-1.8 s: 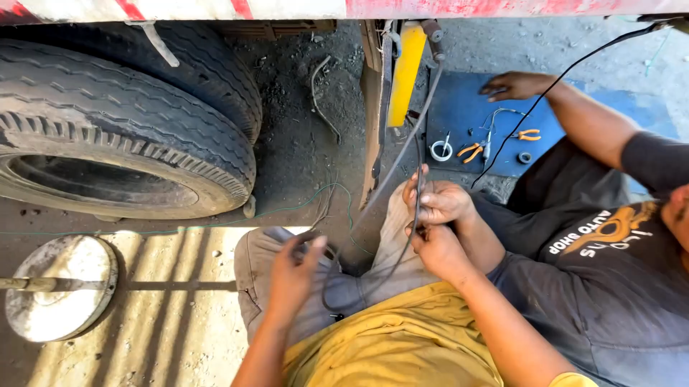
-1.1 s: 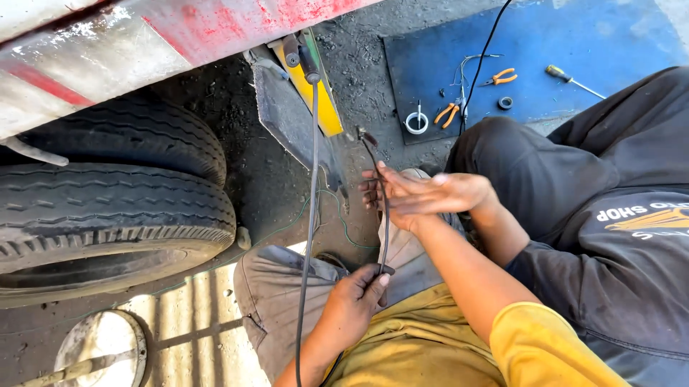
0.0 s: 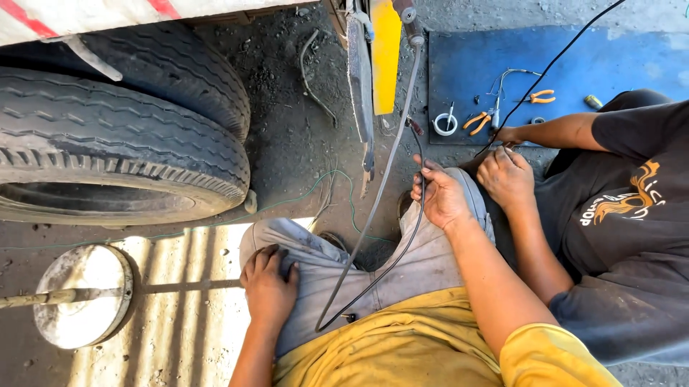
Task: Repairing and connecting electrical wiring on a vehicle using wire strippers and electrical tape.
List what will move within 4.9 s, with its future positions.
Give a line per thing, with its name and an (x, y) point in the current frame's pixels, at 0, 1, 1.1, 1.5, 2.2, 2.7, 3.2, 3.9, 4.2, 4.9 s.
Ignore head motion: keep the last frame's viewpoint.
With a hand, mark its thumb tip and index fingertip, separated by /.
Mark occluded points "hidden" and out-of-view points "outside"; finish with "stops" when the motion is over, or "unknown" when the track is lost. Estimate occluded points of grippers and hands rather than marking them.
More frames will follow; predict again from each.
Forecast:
black cable with alligator clip: (412, 236) (415, 228) (416, 229) (417, 231) (400, 261) (407, 245) (422, 265) (421, 255) (422, 238) (426, 205)
left hand: (295, 265)/(283, 253) (294, 258)/(283, 245) (293, 257)/(283, 244) (291, 258)/(280, 244) (410, 234)/(408, 224) (411, 178)/(412, 188) (441, 194)/(439, 202) (436, 193)/(430, 204) (437, 193)/(435, 203) (421, 187)/(420, 190)
right hand: (426, 172)/(417, 157) (437, 166)/(431, 148) (439, 166)/(432, 147) (443, 165)/(437, 146) (421, 185)/(422, 168) (416, 188)/(420, 175) (469, 256)/(477, 253) (450, 258)/(449, 256) (404, 271)/(402, 273) (382, 252)/(387, 252)

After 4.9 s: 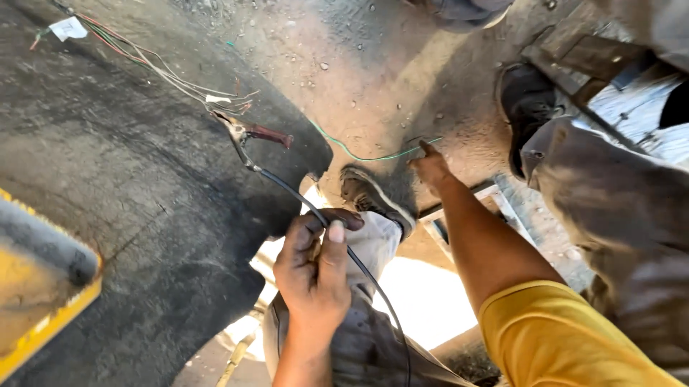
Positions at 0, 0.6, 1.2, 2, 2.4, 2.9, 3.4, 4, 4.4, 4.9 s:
black cable with alligator clip: (377, 288) (357, 264) (368, 339) outside outside outside outside (373, 380) outside outside
thin green wire: (366, 159) (340, 146) (340, 205) hidden hidden hidden outside outside outside outside
left hand: (337, 232)/(344, 224) (336, 236)/(345, 231) (329, 291)/(342, 283) outside outside (292, 330)/(312, 321) outside/(314, 369) outside/(302, 321) outside/(336, 347) outside/(359, 352)
right hand: (412, 166)/(421, 143) (416, 160)/(421, 147) (416, 155)/(414, 151) (442, 313)/(442, 281) (411, 303)/(416, 258) (389, 228)/(395, 201) (428, 284)/(440, 258) (403, 311)/(405, 270) (365, 208)/(365, 164) (333, 158)/(333, 151)

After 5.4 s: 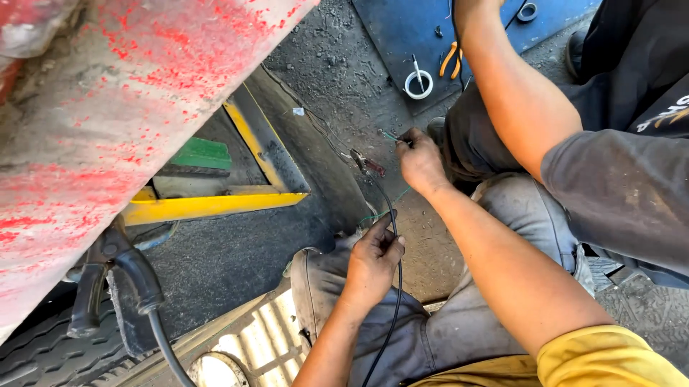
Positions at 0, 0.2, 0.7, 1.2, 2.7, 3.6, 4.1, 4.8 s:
black cable with alligator clip: (401, 277) (400, 279) (400, 283) (404, 289) (406, 289) (406, 292) stops
thin green wire: (401, 198) (402, 198) (402, 199) (406, 198) (374, 211) (369, 210) (369, 213) (361, 212)
right hand: (398, 145)/(398, 145) (401, 150)/(399, 150) (388, 159)/(388, 156) (387, 171)/(388, 170) (365, 205)/(367, 201) (371, 206)/(372, 206) (361, 195)/(362, 192) (348, 194)/(349, 190)

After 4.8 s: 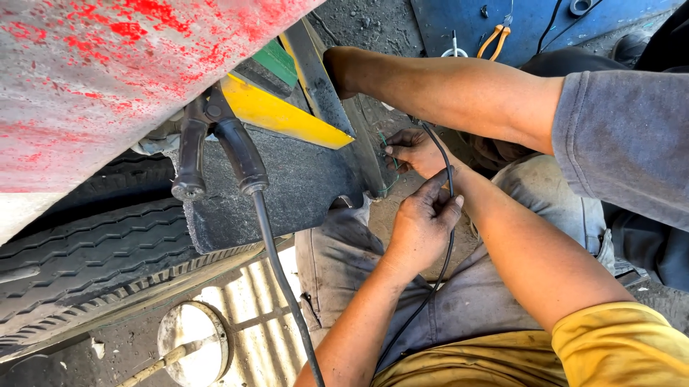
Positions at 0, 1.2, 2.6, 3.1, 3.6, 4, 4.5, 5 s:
black cable with alligator clip: (450, 247) (430, 258) (423, 253) (428, 244) (430, 219) (434, 221) stops
thin green wire: (396, 172) (414, 183) (422, 168) (419, 167) (419, 164) (419, 131) (422, 121) (427, 111)
multicolored wire bundle with white tags: (353, 28) (353, 28) (353, 28) (353, 28) (405, 40) (399, 52) (414, 59) (411, 53)
left hand: (456, 203)/(449, 180) (429, 223)/(424, 197) (423, 221)/(421, 192) (429, 222)/(427, 199) (377, 117)/(386, 125) (380, 97)/(377, 106) (379, 98)/(375, 106) (379, 94)/(376, 101)
right hand: (387, 150)/(388, 147) (418, 139)/(418, 151) (419, 120)/(417, 124) (409, 136)/(407, 131) (403, 138)/(407, 131) (403, 146)/(406, 139) (413, 132)/(409, 132) (431, 120)/(418, 121)

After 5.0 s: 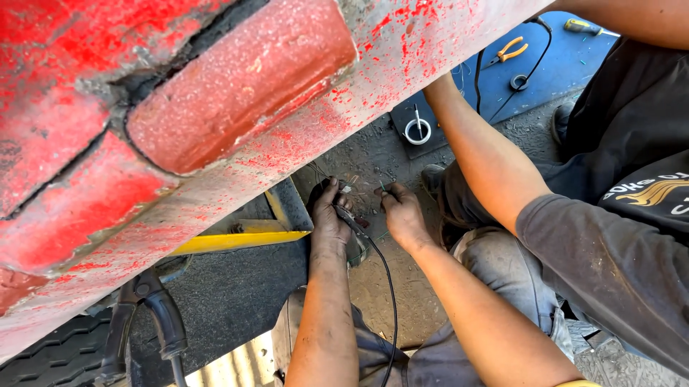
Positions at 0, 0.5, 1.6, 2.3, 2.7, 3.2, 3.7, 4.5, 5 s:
right hand: (386, 197)/(375, 196) (360, 202)/(357, 182) (368, 189)/(368, 185) (371, 189)/(371, 185) (370, 192)/(370, 187) (374, 191)/(375, 182) (381, 188)/(373, 189) (372, 187)/(367, 187) (371, 189)/(368, 189)

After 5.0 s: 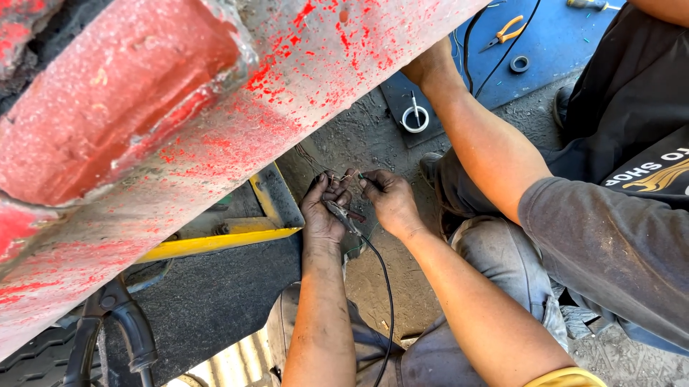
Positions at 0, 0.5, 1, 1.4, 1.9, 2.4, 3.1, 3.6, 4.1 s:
thin green wire: (364, 177) (362, 177) (363, 183) (353, 181) stops

